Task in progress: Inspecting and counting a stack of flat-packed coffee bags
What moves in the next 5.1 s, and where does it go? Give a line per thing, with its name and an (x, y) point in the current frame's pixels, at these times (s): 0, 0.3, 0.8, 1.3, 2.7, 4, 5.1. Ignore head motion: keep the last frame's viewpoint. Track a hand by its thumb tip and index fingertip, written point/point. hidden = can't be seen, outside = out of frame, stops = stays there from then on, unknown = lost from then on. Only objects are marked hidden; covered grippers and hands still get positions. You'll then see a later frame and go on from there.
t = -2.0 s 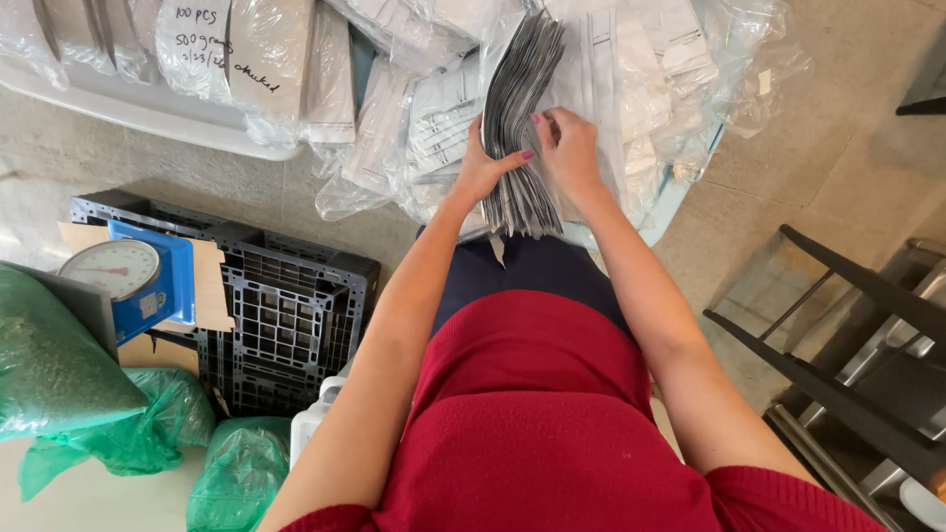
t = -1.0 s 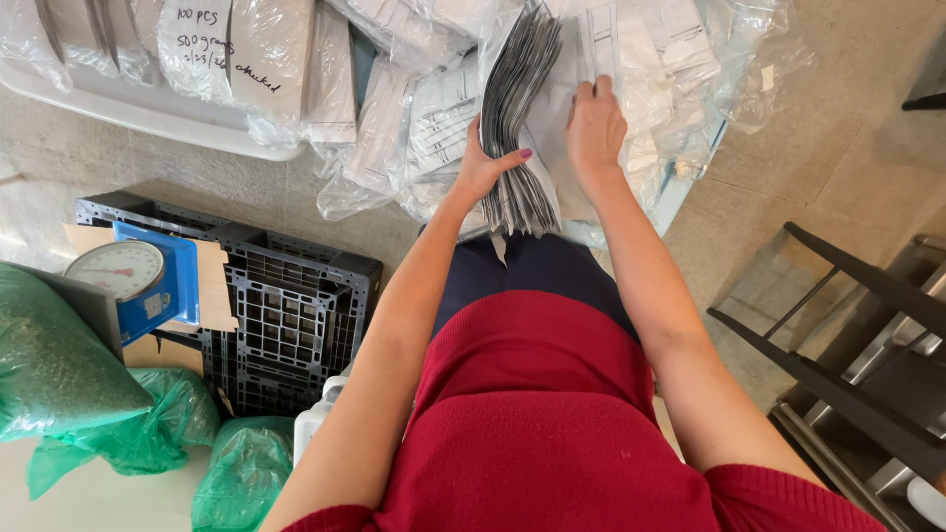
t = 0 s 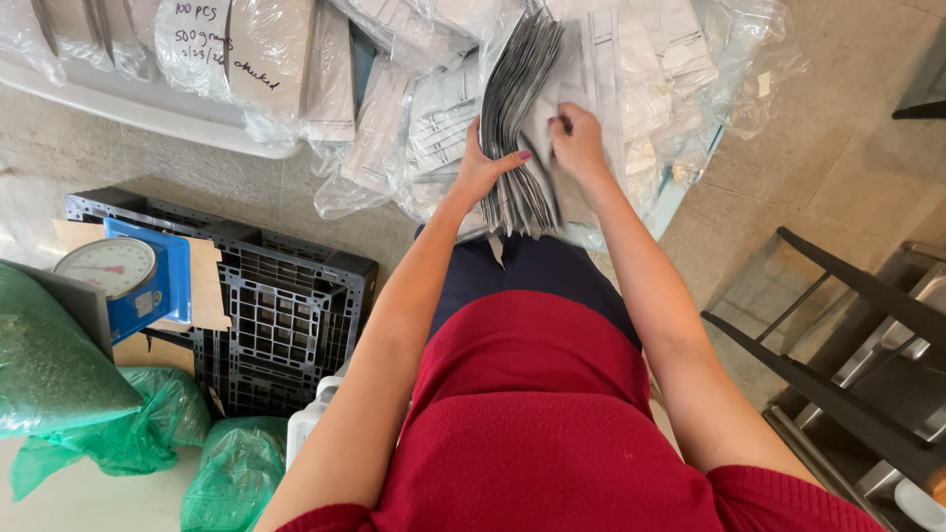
left hand: (533, 149)/(481, 111) (519, 142)/(486, 115) (521, 136)/(485, 109) (514, 135)/(481, 113) (525, 135)/(484, 113) (515, 136)/(485, 114) (506, 128)/(474, 107)
right hand: (552, 117)/(550, 117) (585, 109)/(582, 83) (506, 154)/(518, 127) (535, 138)/(532, 122) (529, 152)/(523, 144) (557, 127)/(623, 94) unknown

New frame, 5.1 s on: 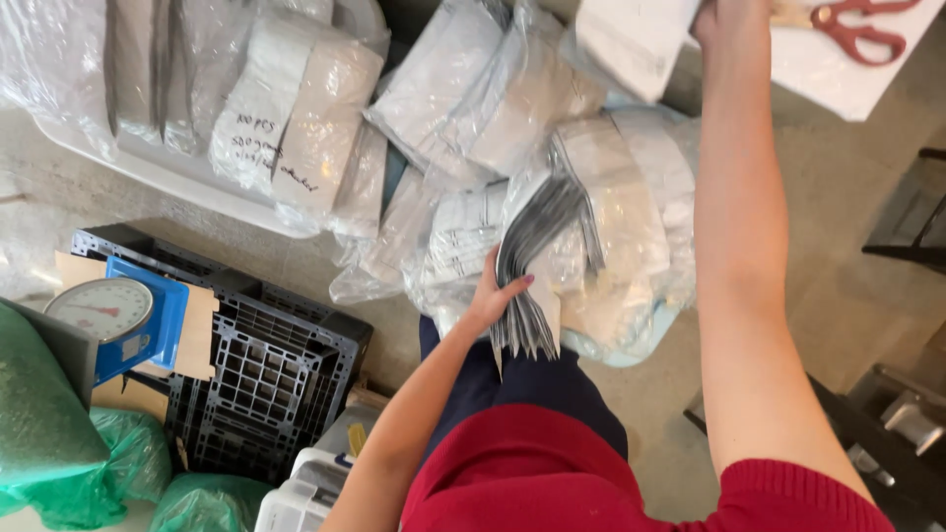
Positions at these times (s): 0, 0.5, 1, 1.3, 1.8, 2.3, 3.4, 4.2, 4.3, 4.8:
stack of flat white coffee bags: (526, 263) (524, 257) (529, 260) (533, 257) (548, 272) (545, 275) stops
left hand: (533, 271)/(502, 239) (535, 269)/(505, 235) (536, 272)/(507, 239) (547, 272)/(508, 234) (553, 274)/(527, 239) (534, 284)/(554, 260) (536, 280)/(544, 253) stops

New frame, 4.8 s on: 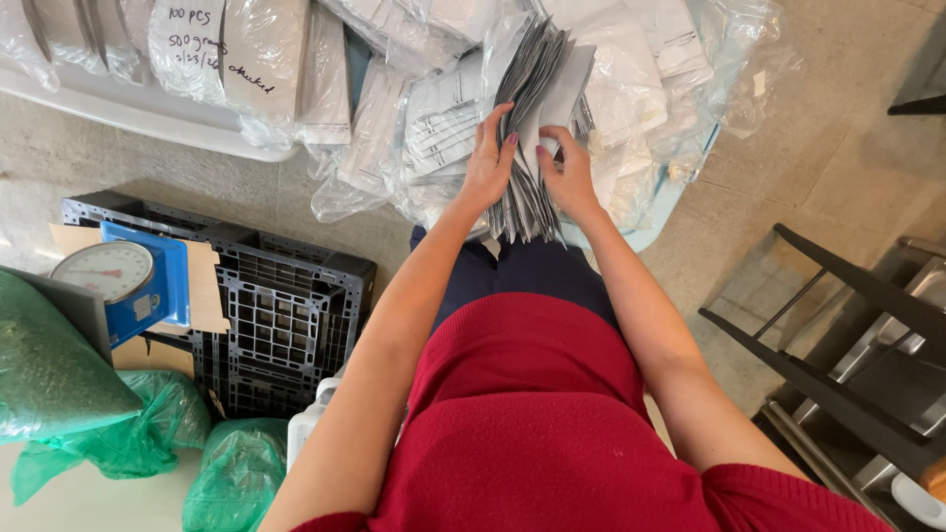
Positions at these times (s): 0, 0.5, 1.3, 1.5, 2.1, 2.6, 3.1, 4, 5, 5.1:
right hand: (539, 145)/(538, 128) (551, 136)/(548, 129) (545, 119)/(565, 86) (562, 124)/(559, 84) (524, 119)/(543, 103) (555, 123)/(571, 91) (524, 114)/(549, 119) (565, 124)/(551, 101) (525, 118)/(539, 106) (541, 120)/(546, 103)

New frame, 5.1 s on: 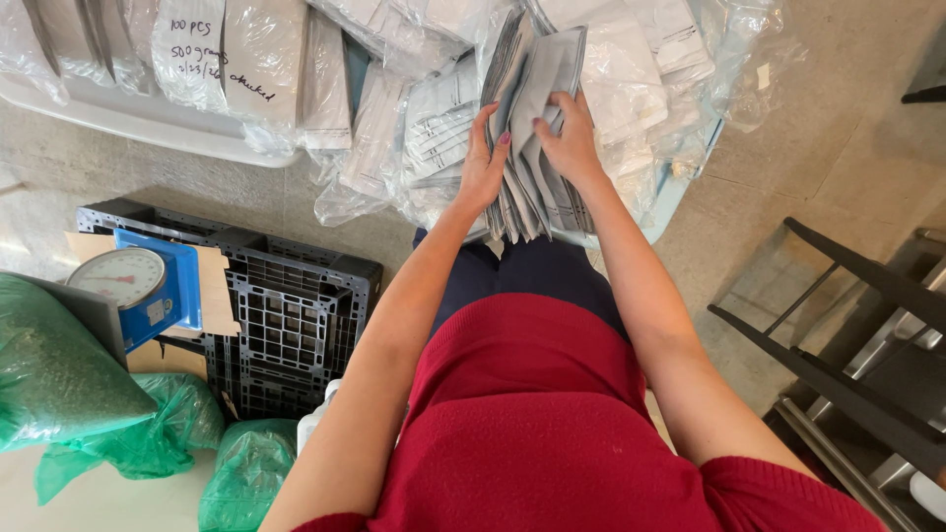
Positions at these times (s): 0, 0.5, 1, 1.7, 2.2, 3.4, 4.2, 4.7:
bundle of flat white coffee bags: (550, 126) (546, 125) (545, 125) (553, 125) (600, 110) outside hidden hidden
left hand: (505, 134)/(496, 105) (509, 135)/(498, 104) (501, 133)/(503, 102) (507, 132)/(503, 91) (495, 130)/(491, 90) (494, 125)/(491, 88) (531, 133)/(494, 86) (536, 154)/(508, 102)
right hand: (538, 119)/(542, 102) (540, 119)/(563, 65) (505, 162)/(520, 116) (532, 125)/(606, 81) (605, 108)/(636, 73) outside (513, 106)/(544, 69) (516, 127)/(534, 79)

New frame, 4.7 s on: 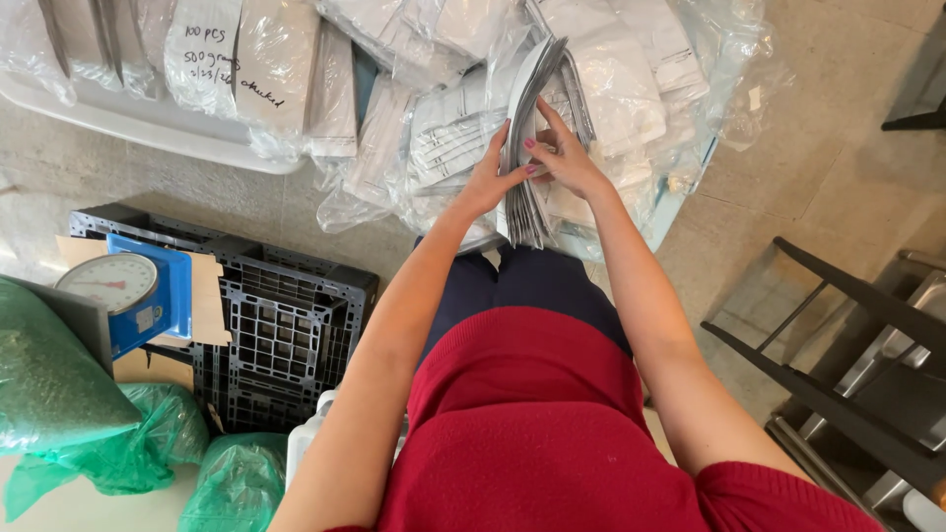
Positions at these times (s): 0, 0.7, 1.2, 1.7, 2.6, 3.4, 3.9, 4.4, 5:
left hand: (539, 167)/(513, 118) (524, 160)/(508, 125) (522, 161)/(508, 124) (522, 158)/(507, 121) (519, 160)/(504, 122) (517, 162)/(498, 124) stops
right hand: (521, 141)/(538, 97) (523, 172)/(526, 139) (557, 164)/(557, 127) (527, 176)/(530, 150) (531, 183)/(528, 153) (519, 190)/(526, 161) (532, 184)/(532, 169) (528, 186)/(527, 166) (537, 184)/(535, 157)

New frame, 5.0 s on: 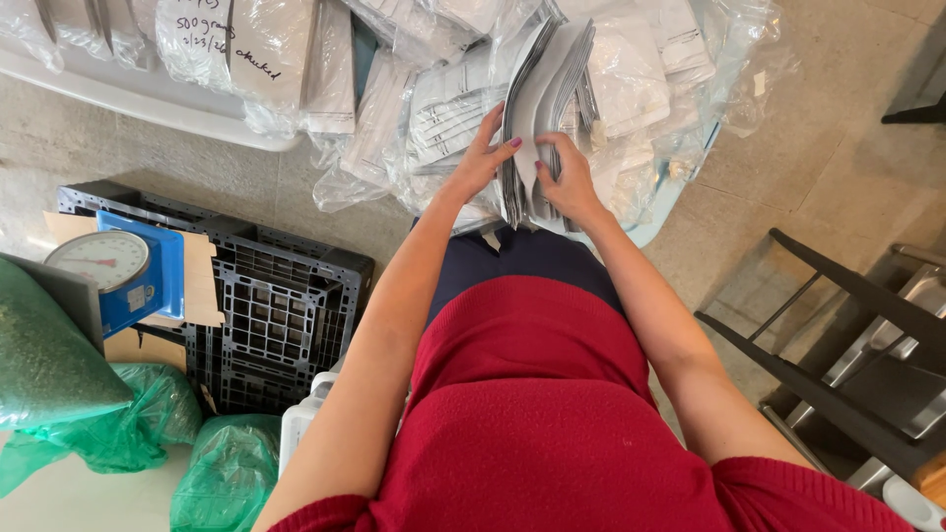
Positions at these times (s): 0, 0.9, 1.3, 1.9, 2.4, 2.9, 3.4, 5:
stack of flat white coffee bags: (511, 121) (512, 121) (509, 122) (513, 123) (511, 124) (509, 124) (506, 123) (482, 142)
left hand: (515, 139)/(500, 102) (516, 140)/(501, 103) (516, 139)/(500, 103) (517, 140)/(500, 103) (516, 140)/(499, 104) (515, 139)/(498, 105) (514, 136)/(499, 103) (480, 144)/(451, 131)
right hand: (539, 161)/(538, 133) (534, 162)/(540, 141) (542, 167)/(526, 152) (523, 165)/(530, 156) (523, 164)/(533, 159) (550, 165)/(533, 150) (546, 158)/(584, 94) unknown

